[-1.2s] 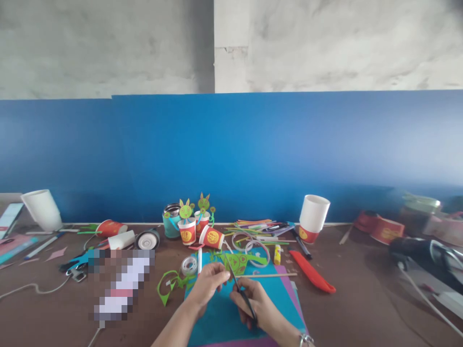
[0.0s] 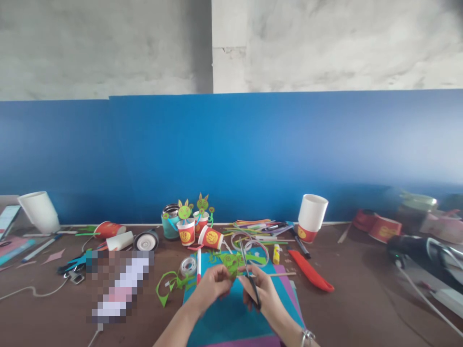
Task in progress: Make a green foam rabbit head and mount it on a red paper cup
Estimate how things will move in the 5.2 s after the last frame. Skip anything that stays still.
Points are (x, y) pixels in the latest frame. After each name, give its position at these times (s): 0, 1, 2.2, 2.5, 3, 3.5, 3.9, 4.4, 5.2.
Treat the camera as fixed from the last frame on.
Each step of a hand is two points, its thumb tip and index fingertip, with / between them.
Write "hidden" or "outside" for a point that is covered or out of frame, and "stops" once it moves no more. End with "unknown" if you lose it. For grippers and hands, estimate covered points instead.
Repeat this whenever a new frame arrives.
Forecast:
black-handled scissors: (250, 279) (241, 288) stops
left hand: (235, 281)/(229, 282) (227, 266)/(223, 274) (230, 271)/(225, 277) (227, 265)/(225, 272) (229, 266)/(224, 275) (230, 269)/(226, 278) stops
right hand: (237, 275)/(239, 278) (230, 290)/(232, 294) (229, 292)/(234, 299) (229, 291)/(233, 298) (228, 292)/(233, 298) (228, 291)/(233, 298) (228, 293)/(233, 299) (228, 292)/(233, 297) (231, 294)/(233, 301)

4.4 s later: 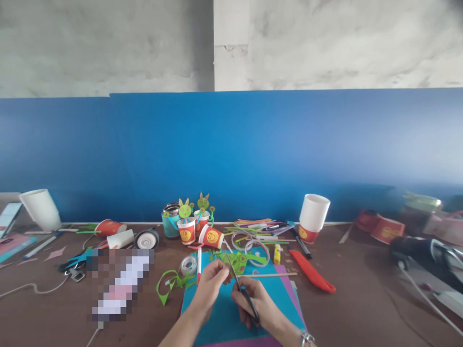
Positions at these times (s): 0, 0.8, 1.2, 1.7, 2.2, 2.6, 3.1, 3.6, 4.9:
black-handled scissors: (242, 288) (241, 290) (241, 291) (241, 290) (241, 290) (241, 290) (241, 290) (241, 291) (256, 272)
green foam sheet with drawings: (237, 260) (237, 260) (237, 260) (237, 260) (237, 260) (237, 260) (237, 260) (237, 260) (242, 269)
wooden craft stick: (270, 275) (270, 275) (270, 275) (270, 275) (270, 275) (270, 275) (270, 275) (270, 275) (285, 277)
left hand: (231, 268)/(228, 277) (230, 271)/(227, 279) (229, 273)/(225, 278) (228, 272)/(223, 274) (227, 273)/(222, 275) (227, 273)/(222, 275) (227, 273)/(222, 276) (227, 272)/(222, 276) (231, 285)/(243, 271)
right hand: (228, 291)/(233, 297) (231, 294)/(233, 301) (231, 295)/(234, 301) (231, 294)/(235, 300) (232, 296)/(234, 299) (231, 295)/(234, 299) (231, 295)/(235, 300) (231, 296)/(235, 300) (248, 272)/(251, 265)

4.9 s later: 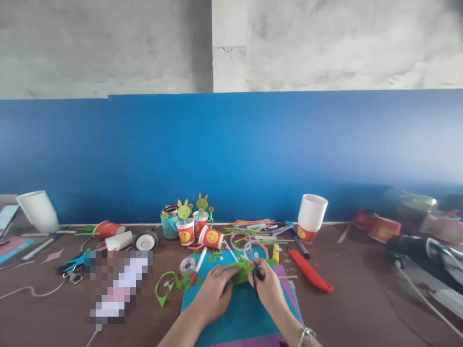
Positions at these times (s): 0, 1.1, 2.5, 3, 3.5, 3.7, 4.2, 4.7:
black-handled scissors: (255, 273) (250, 276) (249, 281) (246, 282) (244, 290) (244, 287) (243, 290) (242, 292)
green foam sheet with drawings: (241, 270) (219, 250) (226, 267) (222, 266) (221, 269) (222, 265) stops
wooden craft stick: (284, 278) (272, 280) stops
white marker with red cap: (199, 265) (203, 256) stops
left hand: (230, 286)/(242, 271) (221, 258)/(222, 262) (222, 261)/(220, 263) (218, 259)/(217, 260) (217, 259)/(217, 256) (221, 259)/(222, 257) (223, 268)/(222, 265) (224, 266)/(223, 267)
right hand: (247, 273)/(250, 266) (239, 273)/(238, 273) (236, 277)/(237, 284) (235, 284)/(234, 287) (234, 296)/(233, 300) (234, 291)/(233, 294) (233, 297)/(233, 300) (233, 299)/(233, 303)

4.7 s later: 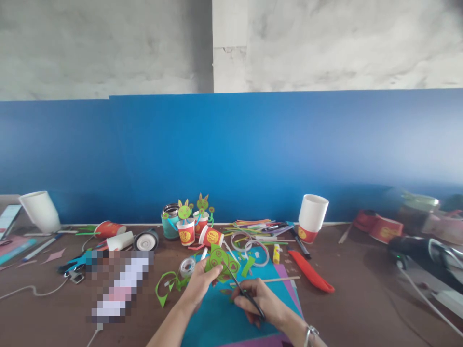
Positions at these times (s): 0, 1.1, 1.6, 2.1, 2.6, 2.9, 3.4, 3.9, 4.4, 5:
green foam sheet with drawings: (222, 263) (224, 265) (225, 267) (225, 269) (225, 270) (225, 270) (225, 270) (225, 270) (225, 273) (218, 294)
left hand: (224, 266)/(223, 267) (227, 268)/(228, 271) (228, 270)/(228, 274) (231, 272)/(232, 278) (233, 272)/(236, 277) (233, 272)/(238, 277) (233, 272)/(237, 277) (232, 272)/(234, 276) (220, 259)/(226, 258) (216, 267)/(220, 260)
right hand: (233, 299)/(233, 303) (231, 297)/(231, 296) (232, 295)/(231, 298) (232, 294)/(229, 299) (231, 292)/(228, 296) (230, 292)/(226, 295) (229, 290)/(227, 296) (229, 289)/(227, 297) (230, 292)/(232, 301) (235, 283)/(235, 288)

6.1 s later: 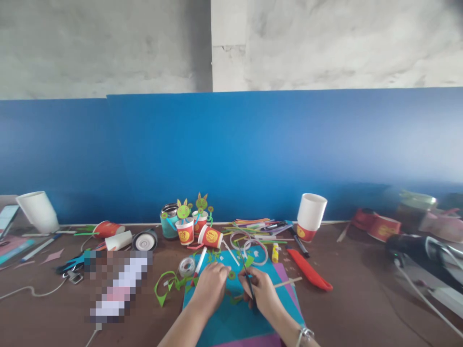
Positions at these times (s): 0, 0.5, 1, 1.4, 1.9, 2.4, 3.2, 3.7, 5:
black-handled scissors: (248, 280) (246, 265) (240, 269) stops
small green foam cutout: (231, 274) (235, 259) (226, 251) (229, 254) stops
left hand: (226, 274)/(233, 272) (234, 262)/(234, 257) (225, 251)/(224, 261) (228, 253)/(225, 264) (228, 253)/(226, 262) (227, 253)/(226, 264) (229, 253)/(227, 265) (233, 256)/(227, 267) (230, 255)/(229, 263)
right hand: (237, 276)/(237, 279) (234, 261)/(236, 266) (228, 270)/(230, 270) (226, 274)/(229, 273) (226, 275)/(229, 275) (226, 272)/(231, 278) stops

